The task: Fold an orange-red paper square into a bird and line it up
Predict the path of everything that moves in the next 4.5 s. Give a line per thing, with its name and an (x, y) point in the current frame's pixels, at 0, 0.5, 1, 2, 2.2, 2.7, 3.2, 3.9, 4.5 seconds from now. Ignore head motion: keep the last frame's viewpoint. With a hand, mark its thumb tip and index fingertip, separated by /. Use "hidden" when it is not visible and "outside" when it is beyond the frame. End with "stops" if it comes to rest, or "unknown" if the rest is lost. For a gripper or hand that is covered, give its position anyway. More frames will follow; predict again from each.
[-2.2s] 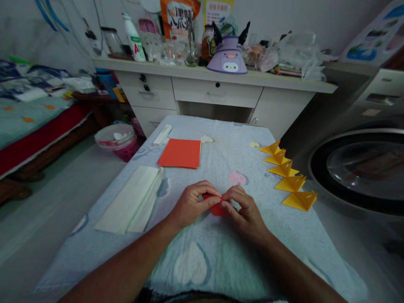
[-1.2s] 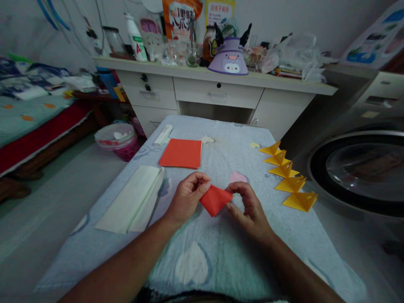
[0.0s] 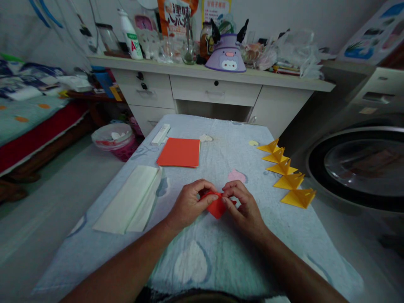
folded orange-red origami paper: (217, 206) (217, 205) (217, 199) (223, 208) (223, 208) (224, 200) stops
left hand: (216, 195)/(216, 196) (214, 193)/(211, 194) (210, 188)/(206, 187) (222, 198)/(224, 205) (222, 199)/(224, 206) (221, 195)/(223, 198) (223, 198)/(227, 198) stops
right hand: (224, 198)/(223, 203) (229, 197)/(229, 201) (232, 198)/(234, 184) (228, 197)/(228, 202) (228, 198)/(228, 203) (230, 196)/(234, 197) (229, 198)/(232, 200) stops

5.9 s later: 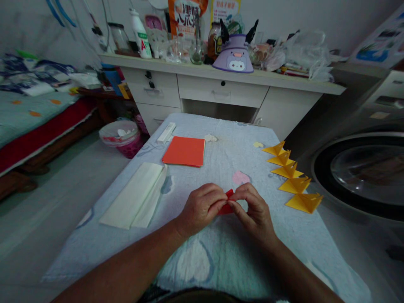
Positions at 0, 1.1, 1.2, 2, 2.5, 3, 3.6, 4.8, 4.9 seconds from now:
folded orange-red origami paper: (227, 204) (228, 203) (228, 203) (227, 218) (224, 205) (223, 204) (222, 207) (228, 199) (228, 200)
left hand: (224, 200)/(228, 202) (224, 201)/(228, 203) (224, 200)/(228, 203) (228, 205)/(228, 209) (221, 195)/(220, 194) (220, 191)/(225, 184) (223, 195)/(221, 198) stops
right hand: (231, 203)/(230, 204) (232, 203)/(232, 206) (231, 204)/(231, 206) (234, 205)/(229, 205) (234, 204)/(232, 185) (225, 206)/(229, 214) (224, 208)/(226, 214) (227, 201)/(229, 204) (226, 202)/(228, 204)

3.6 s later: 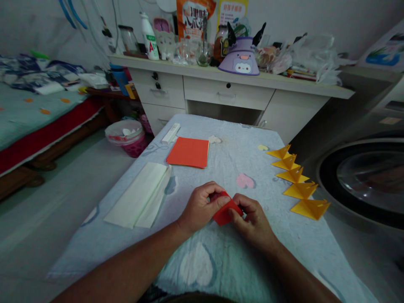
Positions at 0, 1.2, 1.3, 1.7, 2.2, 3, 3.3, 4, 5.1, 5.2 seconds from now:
folded orange-red origami paper: (226, 210) (233, 202) (232, 203) (230, 205) (230, 204) (228, 205) (228, 205) (228, 206) (230, 204) (230, 204)
right hand: (228, 211)/(230, 217) (231, 204)/(233, 207) (230, 204)/(232, 207) (226, 207)/(229, 210) (227, 205)/(229, 209) (226, 206)/(227, 209) (225, 206)/(227, 210) (225, 206)/(227, 210) (229, 203)/(231, 207) (229, 204)/(231, 207)

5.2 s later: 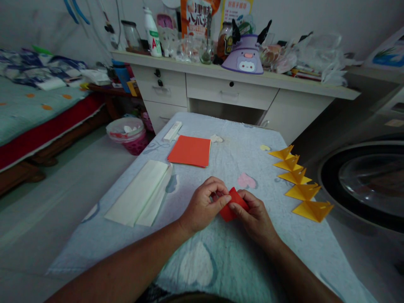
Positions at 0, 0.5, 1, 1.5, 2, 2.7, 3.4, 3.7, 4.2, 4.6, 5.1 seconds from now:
folded orange-red origami paper: (232, 205) (232, 205) (227, 208) (225, 210) (232, 202) (229, 197) (232, 195) (231, 194) (230, 188) stops
left hand: (229, 197)/(227, 197) (231, 197)/(226, 207) (229, 193)/(225, 198) (226, 191)/(224, 197) (232, 199)/(225, 202) (227, 191)/(223, 196) (227, 193)/(219, 200) (226, 193)/(217, 201) (228, 196)/(221, 177) (224, 194)/(220, 185) (224, 194)/(218, 188)
right hand: (231, 204)/(233, 208) (233, 203)/(233, 203) (231, 204)/(232, 208) (229, 205)/(229, 209) (237, 199)/(235, 202) (234, 200)/(235, 204) (237, 197)/(238, 200) (237, 198)/(237, 199) (243, 196)/(248, 184) (243, 195)/(244, 187) (243, 195)/(244, 187)

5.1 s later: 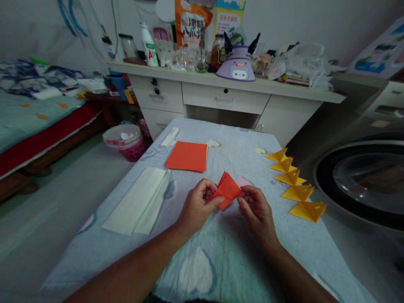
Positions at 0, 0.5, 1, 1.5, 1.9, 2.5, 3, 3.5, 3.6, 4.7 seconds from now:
left hand: (221, 198)/(216, 193) (222, 201)/(220, 192) (219, 197)/(222, 198) (220, 198)/(225, 195) (222, 200)/(230, 196) (223, 200)/(227, 195) (223, 201)/(225, 200) (223, 203)/(227, 202) (224, 204)/(228, 200) (228, 205)/(226, 206)
right hand: (240, 198)/(241, 191) (241, 196)/(241, 192) (242, 197)/(240, 195) (244, 196)/(243, 193) (242, 197)/(242, 193) (241, 200)/(239, 194) (240, 203)/(238, 193) (237, 209)/(232, 199) (236, 209)/(230, 199) (236, 205)/(235, 206)

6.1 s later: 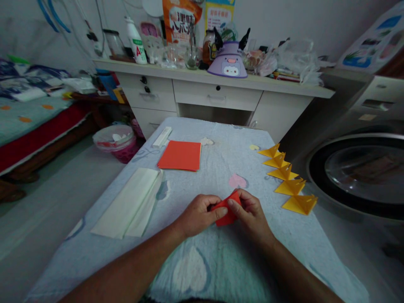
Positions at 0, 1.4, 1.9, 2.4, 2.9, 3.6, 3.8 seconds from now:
folded orange-red origami paper: (227, 210) (228, 216) (231, 212) (228, 205) (223, 200) (214, 184) (211, 180)
left hand: (228, 211)/(220, 217) (230, 215)/(221, 222) (228, 210)/(219, 220) (228, 207)/(221, 211) (224, 204)/(220, 208) (215, 189)/(214, 190) (213, 187)/(210, 177)
right hand: (228, 200)/(231, 207) (226, 201)/(231, 212) (231, 199)/(232, 209) (227, 200)/(228, 203) (225, 199)/(223, 205) (232, 176)/(232, 173) (222, 184)/(225, 172)

